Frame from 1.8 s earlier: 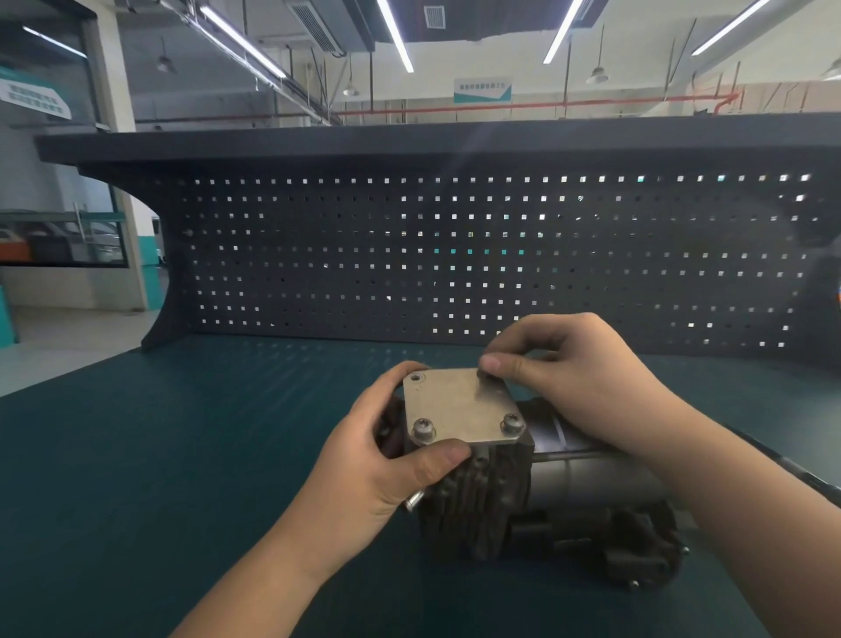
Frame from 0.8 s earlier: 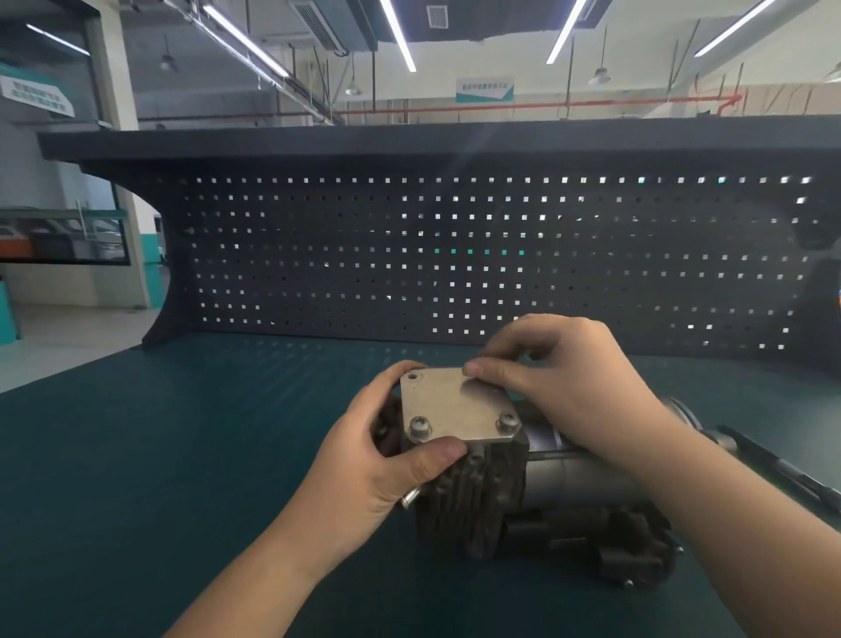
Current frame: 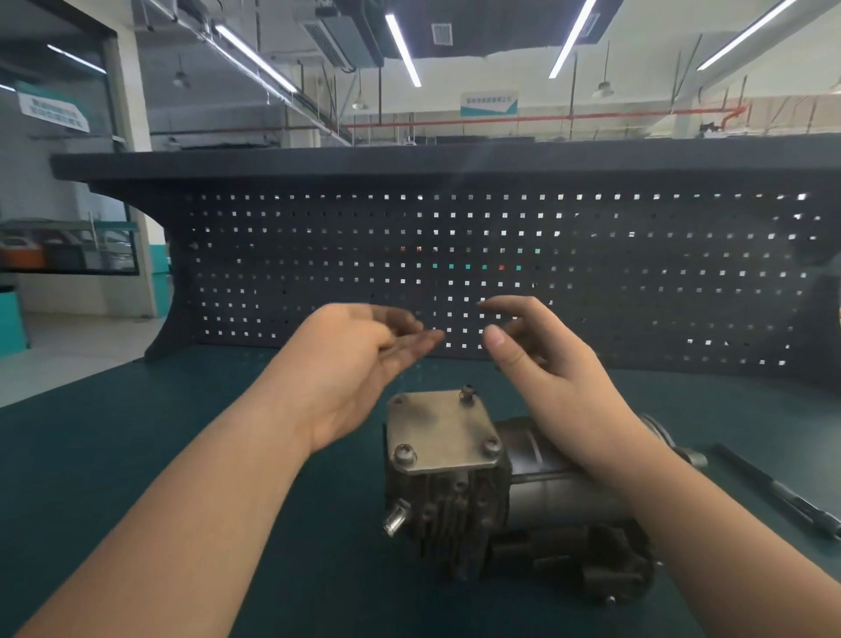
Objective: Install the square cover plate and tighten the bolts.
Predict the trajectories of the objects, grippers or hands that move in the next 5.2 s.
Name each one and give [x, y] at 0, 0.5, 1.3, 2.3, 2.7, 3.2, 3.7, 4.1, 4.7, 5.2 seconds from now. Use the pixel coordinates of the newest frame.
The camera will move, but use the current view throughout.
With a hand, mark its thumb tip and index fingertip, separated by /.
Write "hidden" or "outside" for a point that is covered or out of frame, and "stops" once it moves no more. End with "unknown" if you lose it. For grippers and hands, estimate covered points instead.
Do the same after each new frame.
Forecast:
air compressor with square cover plate: [513, 495] [513, 495] [502, 494] [497, 487] [497, 489] [496, 493] stops
socket head bolt: hidden [515, 308] [507, 319] [402, 365] [397, 380] [397, 390] [399, 394] hidden hidden hidden
left hand: [394, 352]/[419, 332] [477, 287]/[472, 287] [457, 474]/[413, 382] [459, 488]/[420, 383] [459, 484]/[423, 386] [460, 479]/[419, 382] [459, 484]/[405, 392] [459, 484]/[405, 399] stops
right hand: [492, 334]/[474, 315] [514, 318]/[505, 311] [513, 324]/[503, 317] [397, 367]/[389, 358] [393, 376]/[382, 375] [394, 388]/[386, 387] [392, 390]/[375, 389] [375, 395]/[396, 392] [382, 384]/[403, 398] [363, 391]/[390, 387]

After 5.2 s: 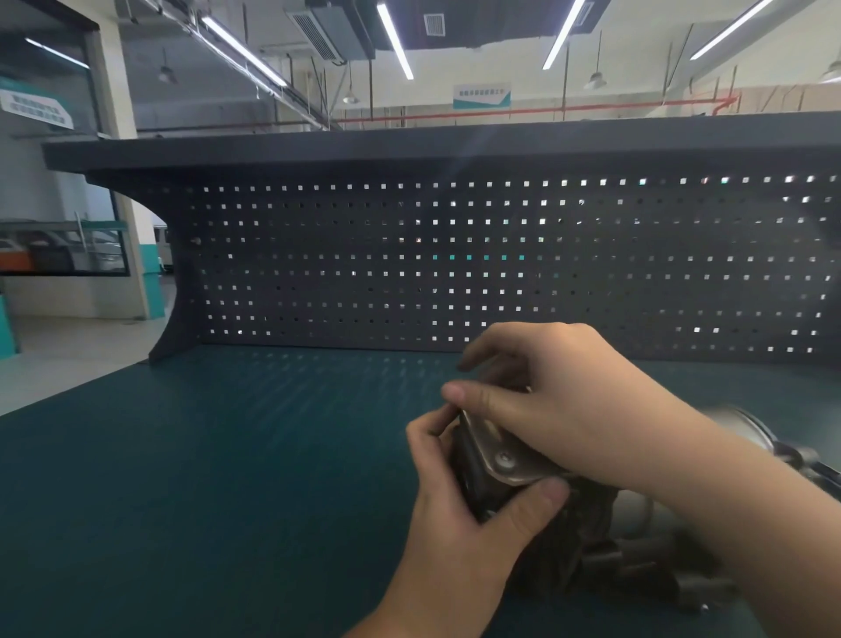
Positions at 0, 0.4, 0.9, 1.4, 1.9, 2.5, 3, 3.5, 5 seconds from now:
air compressor with square cover plate: [598, 509] [597, 508] [596, 514] [600, 516] [598, 516] [602, 505] [610, 504] [639, 511] [650, 490]
left hand: [564, 495]/[477, 400] [562, 497]/[476, 401] [563, 499]/[472, 399] [563, 500]/[473, 398] [567, 498]/[475, 397] [563, 501]/[477, 400] [478, 390]/[474, 388] [678, 473]/[567, 342] [619, 450]/[566, 406]
right hand: [441, 393]/[464, 387] [454, 389]/[457, 393] [435, 388]/[463, 393] [440, 385]/[474, 400] [443, 386]/[458, 394] [537, 273]/[486, 344] [588, 383]/[600, 421] [578, 371]/[595, 398] [735, 363]/[724, 373]

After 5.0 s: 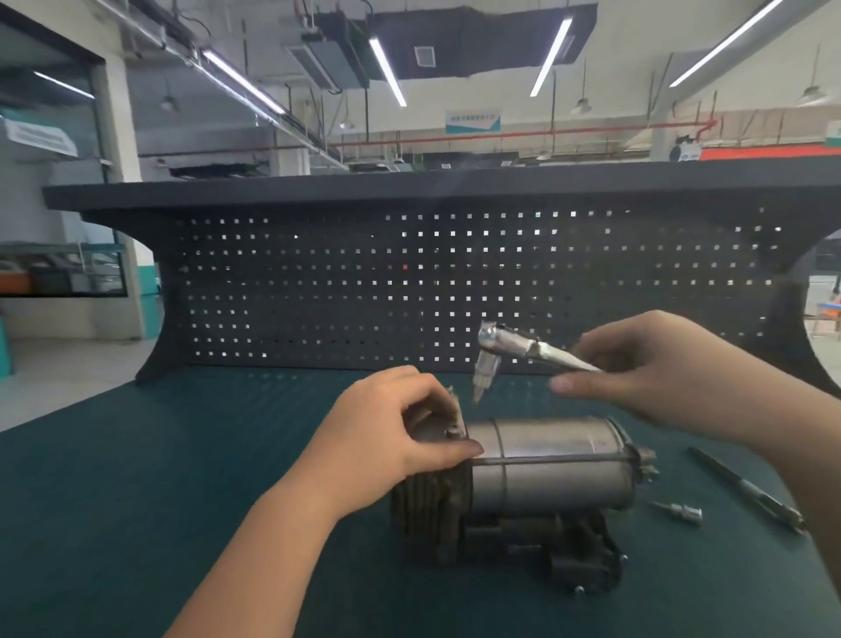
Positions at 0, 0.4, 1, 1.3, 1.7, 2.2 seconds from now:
red-handled ratchet wrench: [565, 359] [543, 381] [545, 375] [541, 365] [526, 344] [604, 406]
left hand: [484, 452]/[458, 418] [483, 457]/[465, 411] [453, 389]/[478, 385] [460, 407]/[480, 390] [454, 402]/[469, 376] [458, 398]/[474, 395]
right hand: [549, 383]/[561, 390] [517, 405]/[514, 393] [516, 400]/[507, 379] [504, 380]/[503, 368] [503, 369]/[491, 340] [570, 331]/[557, 388]

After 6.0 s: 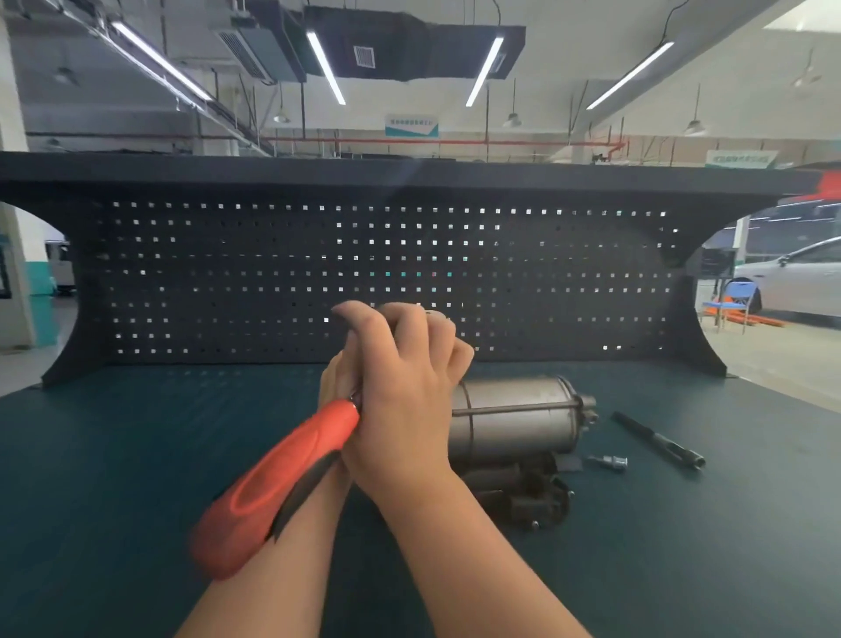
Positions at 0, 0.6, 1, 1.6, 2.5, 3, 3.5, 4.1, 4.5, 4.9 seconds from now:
red-handled ratchet wrench: hidden [532, 392] [562, 367] [545, 390] [551, 372] [570, 353] [518, 421] [501, 426] [539, 392] [573, 360]

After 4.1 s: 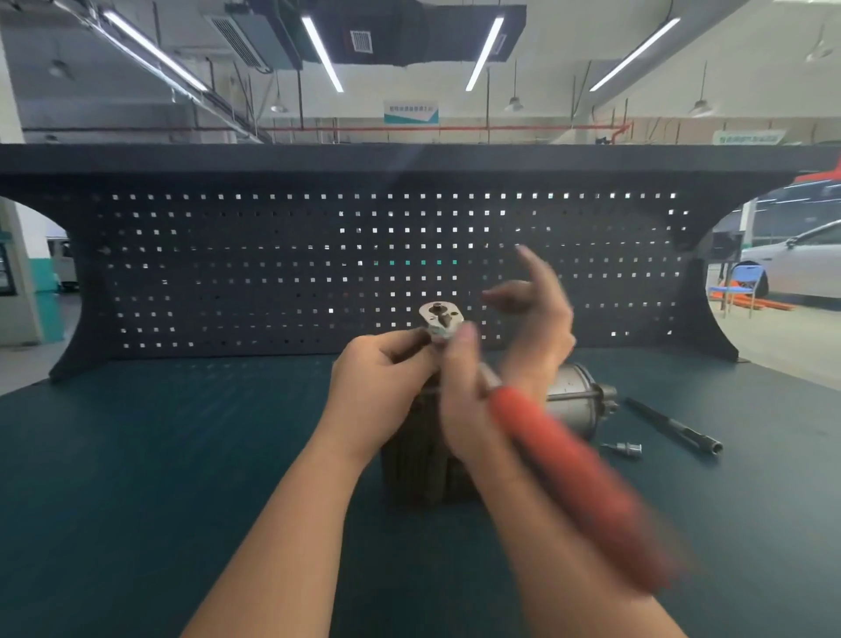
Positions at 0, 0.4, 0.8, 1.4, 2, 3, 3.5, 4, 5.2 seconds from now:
air compressor with square cover plate: [434, 447] [434, 447] [434, 447] [434, 447] [475, 428] [481, 367] [468, 427] [460, 418] [451, 423]
red-handled ratchet wrench: [519, 414] [557, 378] [593, 345] [591, 339] [582, 342] [652, 401] [601, 402] [533, 372] [633, 340]

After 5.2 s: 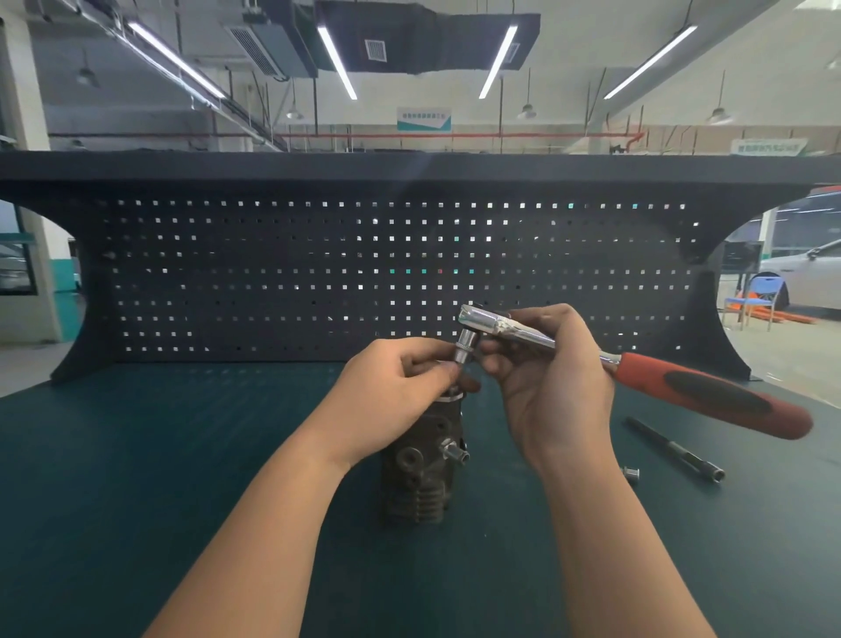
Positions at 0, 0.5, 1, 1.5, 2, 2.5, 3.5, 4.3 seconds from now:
red-handled ratchet wrench: [620, 367] [604, 357] [560, 410] [409, 436] [423, 415] [499, 397] [619, 374] [500, 426]
left hand: [452, 367]/[480, 364] [435, 359]/[479, 347] [476, 354]/[487, 364] [447, 355]/[448, 373] [449, 343]/[450, 354] [470, 383]/[478, 365] [485, 357]/[479, 355] [458, 351]/[463, 378]
right hand: [523, 323]/[513, 324] [509, 321]/[488, 327] [482, 318]/[497, 271] [407, 345]/[384, 293] [423, 322]/[403, 267] [446, 316]/[411, 285] [535, 308]/[557, 245] [441, 320]/[439, 273]

